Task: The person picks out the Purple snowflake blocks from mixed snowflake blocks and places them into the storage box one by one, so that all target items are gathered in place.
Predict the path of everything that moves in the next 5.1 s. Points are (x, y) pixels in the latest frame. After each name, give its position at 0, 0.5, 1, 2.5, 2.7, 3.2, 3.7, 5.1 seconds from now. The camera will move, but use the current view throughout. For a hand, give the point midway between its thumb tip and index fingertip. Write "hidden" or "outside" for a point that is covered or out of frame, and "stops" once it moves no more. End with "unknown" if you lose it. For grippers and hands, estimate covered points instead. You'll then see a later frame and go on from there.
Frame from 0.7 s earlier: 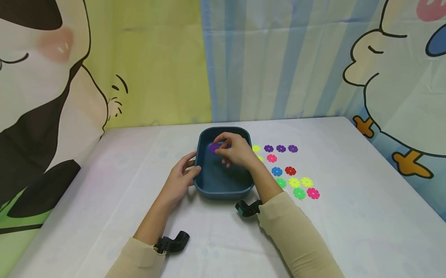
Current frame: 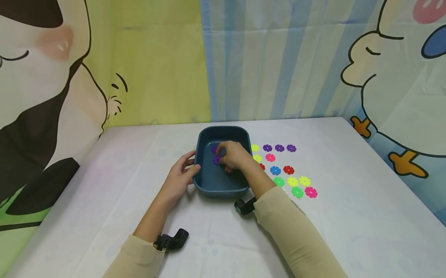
right hand: (216, 158) (216, 160) (214, 156) (235, 135) (242, 132) (259, 123) (275, 119) (296, 131)

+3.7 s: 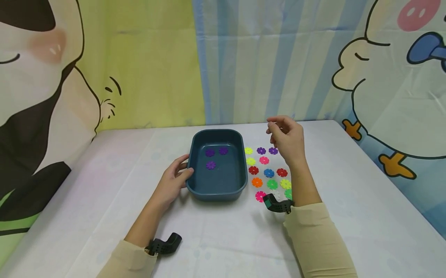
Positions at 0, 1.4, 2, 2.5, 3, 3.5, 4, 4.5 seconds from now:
right hand: (268, 121) (289, 134) (284, 150) (283, 151) (284, 154) (284, 150) (282, 145) (278, 143)

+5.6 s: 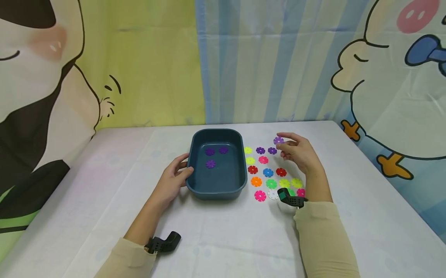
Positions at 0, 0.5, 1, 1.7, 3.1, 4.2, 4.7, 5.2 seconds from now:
purple snowflake block: (279, 141) (269, 142) (265, 140) (254, 138) (224, 147) (222, 162) stops
right hand: (276, 139) (267, 140) (263, 138) (251, 136) (218, 153) (220, 154) (229, 135) (256, 121)

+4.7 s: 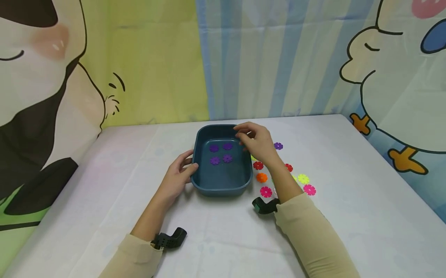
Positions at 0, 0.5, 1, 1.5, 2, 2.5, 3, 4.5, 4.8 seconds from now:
right hand: (234, 131) (261, 117) (275, 114) (282, 115) (286, 118) (287, 127) (280, 139) (277, 144) (279, 141)

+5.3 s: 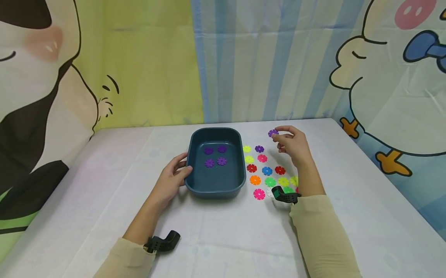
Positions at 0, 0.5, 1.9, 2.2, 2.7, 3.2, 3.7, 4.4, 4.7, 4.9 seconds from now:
purple snowflake block: (273, 134) (277, 127) (264, 123) (257, 124) (249, 129) (236, 136) (225, 142) (212, 152) (207, 156) (204, 160)
right hand: (273, 131) (278, 124) (264, 121) (258, 122) (249, 127) (235, 134) (224, 142) (209, 151) (204, 155) (201, 159)

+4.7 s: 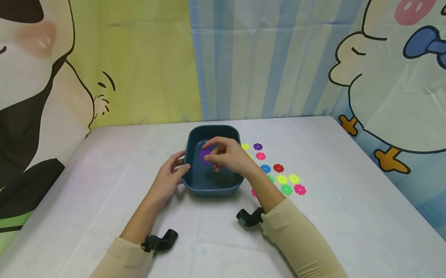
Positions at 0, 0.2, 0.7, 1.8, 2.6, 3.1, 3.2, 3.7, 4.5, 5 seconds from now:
purple snowflake block: (205, 154) (202, 158) (206, 169) (205, 175) stops
right hand: (202, 154) (199, 158) (203, 169) (199, 166) (199, 157) (208, 143) (211, 141) (221, 129) (241, 119) (255, 117)

